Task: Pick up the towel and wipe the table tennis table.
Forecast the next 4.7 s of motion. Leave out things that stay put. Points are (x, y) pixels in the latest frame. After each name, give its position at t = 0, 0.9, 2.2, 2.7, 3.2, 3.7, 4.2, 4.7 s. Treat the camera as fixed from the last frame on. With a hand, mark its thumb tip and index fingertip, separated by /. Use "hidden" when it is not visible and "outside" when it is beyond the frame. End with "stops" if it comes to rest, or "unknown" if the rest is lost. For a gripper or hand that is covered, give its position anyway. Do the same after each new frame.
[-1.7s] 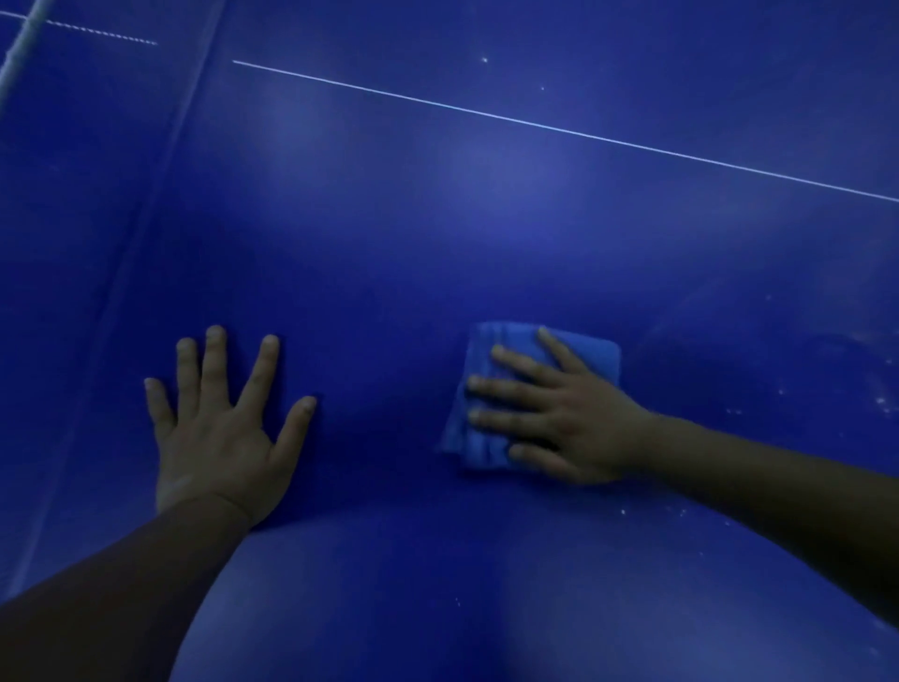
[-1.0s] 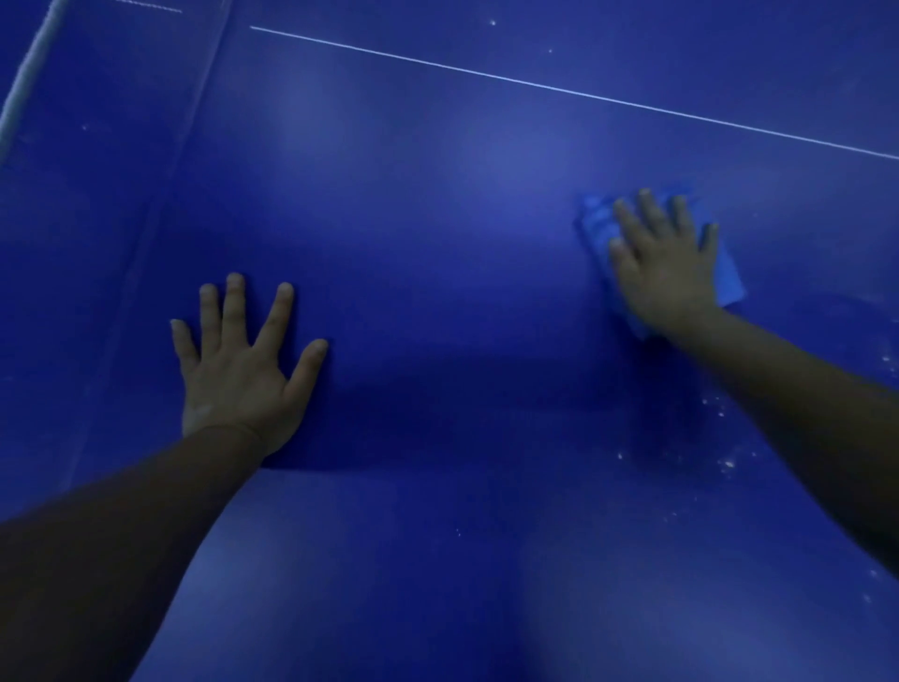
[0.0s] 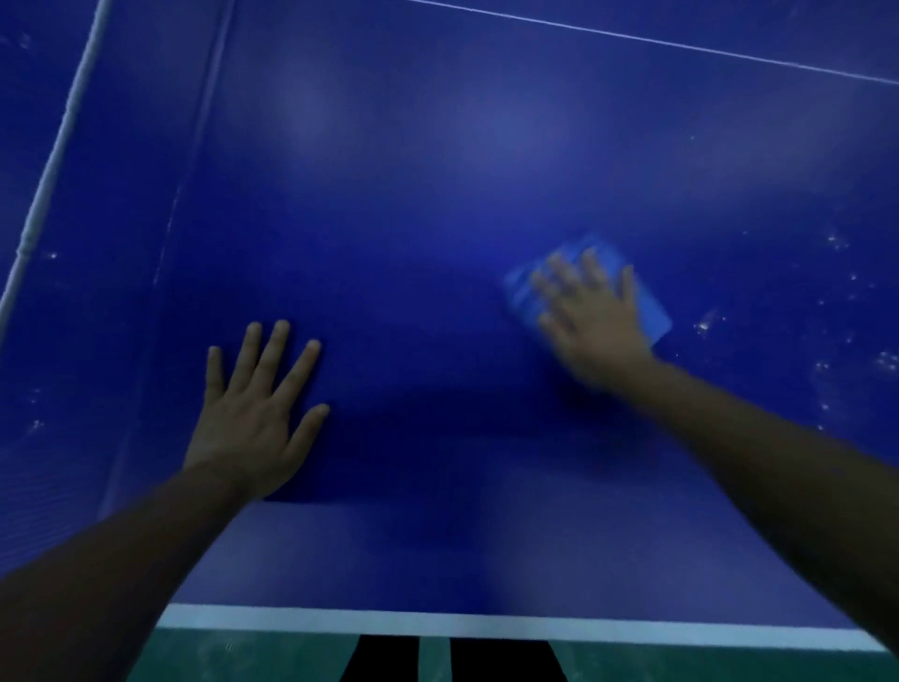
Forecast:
folded blue towel: (587, 309) (452, 478) (716, 550) (836, 574) (884, 604) (879, 593) (621, 407) (642, 448)
left hand: (321, 402)/(306, 342) (321, 401)/(309, 337) (326, 411)/(306, 353) (527, 567)/(507, 491) (528, 566)/(502, 489) (529, 567)/(503, 489) (518, 561)/(492, 488) (518, 560)/(492, 487)
right hand: (542, 310)/(536, 266) (411, 505)/(400, 456) (679, 515)/(700, 475) (800, 529)/(826, 497) (854, 561)/(879, 530) (840, 554)/(857, 516) (586, 428)/(567, 383) (618, 482)/(589, 445)

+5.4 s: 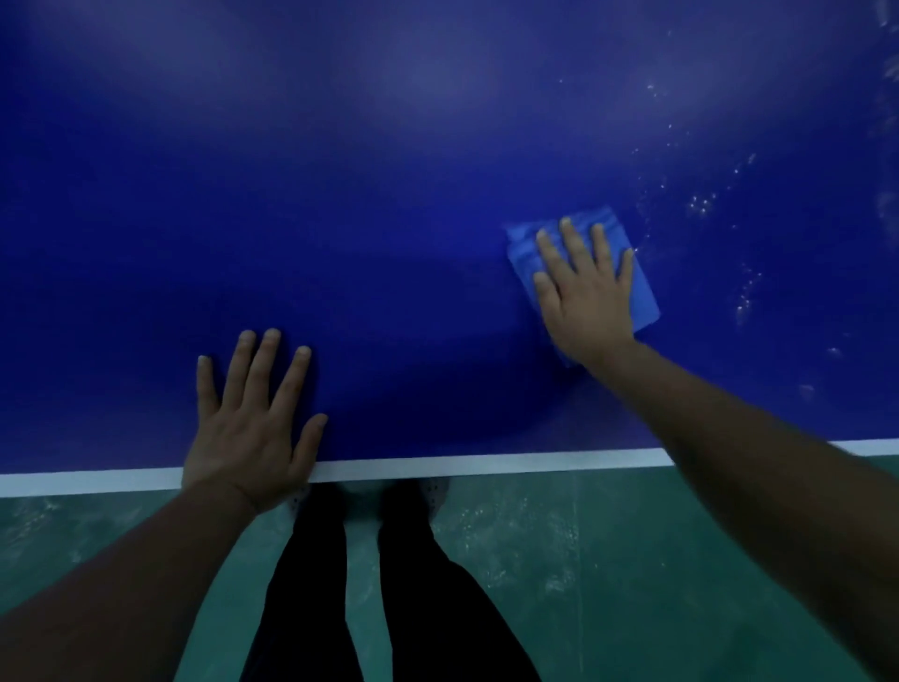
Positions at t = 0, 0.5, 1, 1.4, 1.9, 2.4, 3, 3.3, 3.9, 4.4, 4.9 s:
folded blue towel: (582, 283) (685, 404) (507, 330) (494, 225) (543, 72) (587, 48) (562, 58) outside outside outside outside
left hand: (319, 412)/(295, 346) (321, 409)/(295, 346) (351, 384)/(319, 323) (349, 216)/(323, 159) (374, 99)/(330, 43) (373, 97)/(332, 49) (371, 106)/(331, 68) (371, 116)/(332, 78) stops
right hand: (540, 275)/(542, 236) (645, 381)/(660, 344) (464, 348)/(454, 308) (456, 251)/(441, 217) (503, 76)/(496, 50) (549, 25)/outside (519, 45)/(523, 20) outside outside outside outside

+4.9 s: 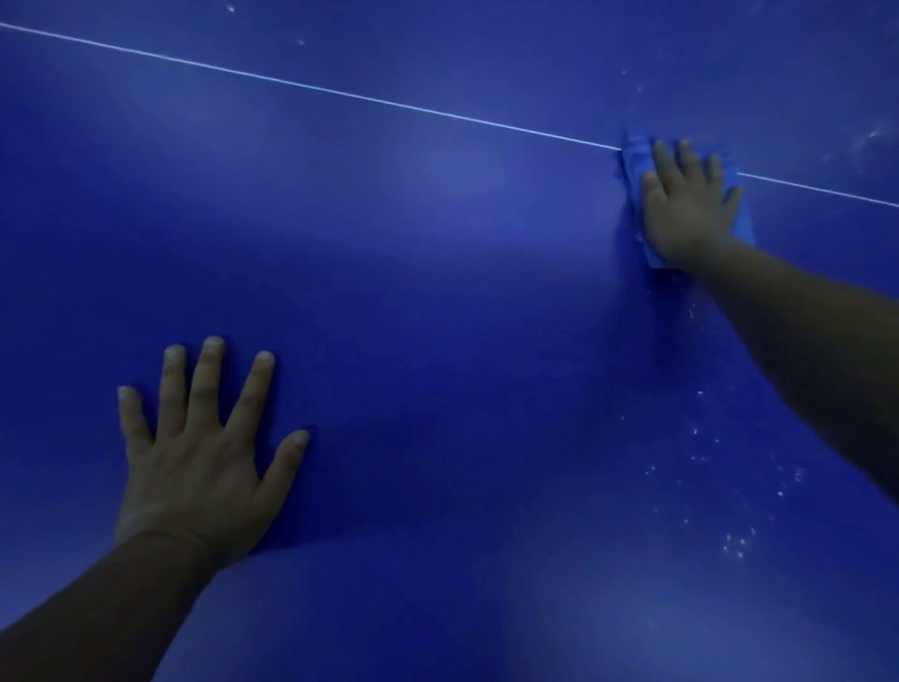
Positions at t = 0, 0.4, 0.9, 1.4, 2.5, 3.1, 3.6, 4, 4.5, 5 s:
folded blue towel: (685, 202) (662, 251) (670, 306) (634, 474) outside outside outside outside outside outside
left hand: (296, 430)/(256, 358) (295, 429)/(254, 356) (297, 428)/(255, 351) (328, 514)/(286, 427) (369, 670)/(336, 562) outside/(329, 572) outside outside outside outside
right hand: (650, 177)/(664, 146) (618, 244)/(612, 198) (619, 300)/(613, 252) (594, 517)/(560, 471) outside outside outside outside outside outside

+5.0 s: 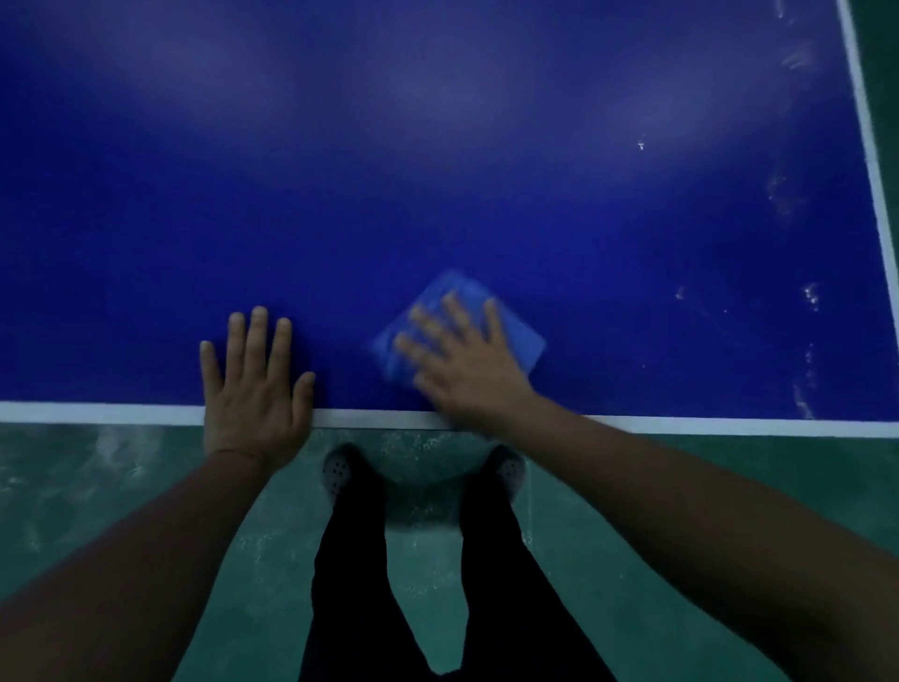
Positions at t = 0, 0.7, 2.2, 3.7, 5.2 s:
folded blue towel: (458, 346) (504, 355) (612, 323) (608, 149) (584, 21)
left hand: (307, 371)/(279, 322) (289, 382)/(254, 333) (493, 385)/(469, 336) (513, 97)/(483, 57) (506, 99)/(475, 66)
right hand: (421, 369)/(405, 332) (465, 376)/(452, 338) (581, 351)/(561, 316) (575, 166)/(563, 140) (553, 17)/outside

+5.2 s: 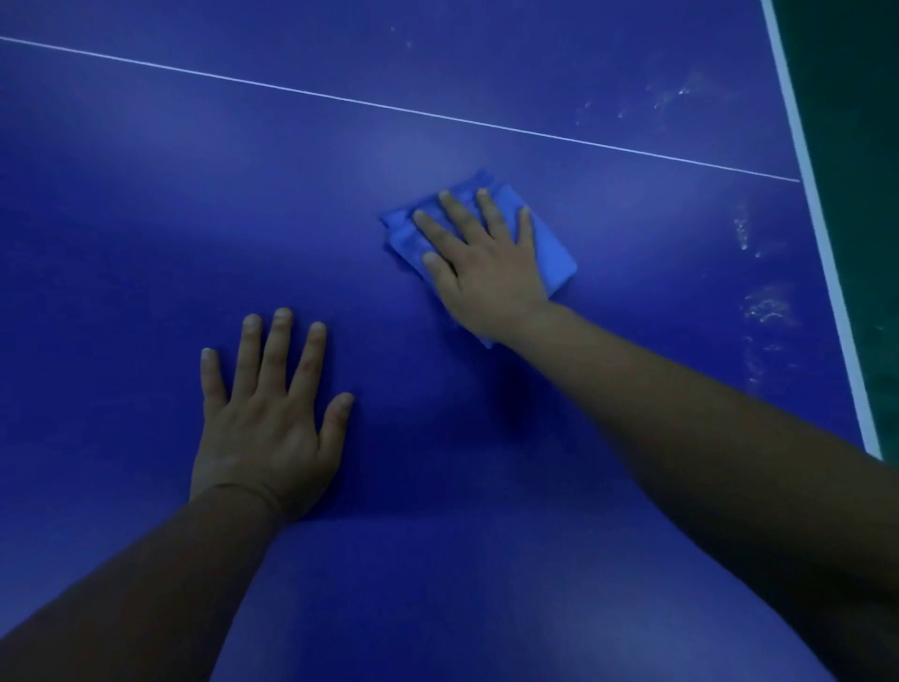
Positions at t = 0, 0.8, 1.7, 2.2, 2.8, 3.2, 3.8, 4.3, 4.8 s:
folded blue towel: (479, 256) (622, 170) (543, 266) (635, 391) (645, 337) (626, 553) (648, 610) outside outside
left hand: (342, 391)/(310, 327) (342, 395)/(310, 333) (341, 395)/(307, 333) (341, 394)/(307, 331) (344, 393)/(309, 324) (344, 394)/(307, 326) (399, 678)/(378, 573) outside/(379, 576) outside/(383, 577)
right hand: (434, 253)/(428, 209) (584, 145)/(600, 120) (509, 297)/(488, 259) (606, 434)/(571, 401) (601, 366)/(576, 322) (600, 601)/(557, 558) (601, 662)/(563, 605) outside outside

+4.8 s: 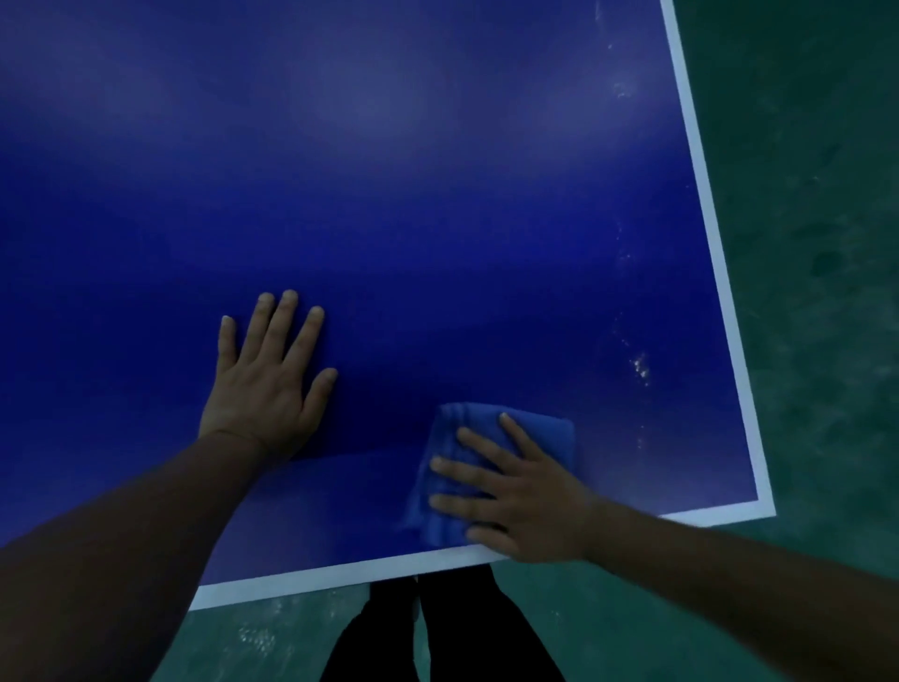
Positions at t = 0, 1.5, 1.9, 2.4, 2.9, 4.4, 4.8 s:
folded blue towel: (494, 475) (620, 487) (713, 464) (658, 495) (672, 479) (672, 338) (587, 447)
left hand: (329, 367)/(310, 310) (495, 513)/(461, 450) (503, 508)/(465, 450) (502, 506)/(463, 448) (503, 505)/(465, 448) (498, 505)/(461, 448) (495, 504)/(455, 450)
right hand: (464, 520)/(431, 483) (575, 476)/(583, 427) (669, 445)/(679, 401) (615, 513)/(604, 461) (639, 500)/(621, 453) (633, 356)/(614, 316) (556, 481)/(533, 437)

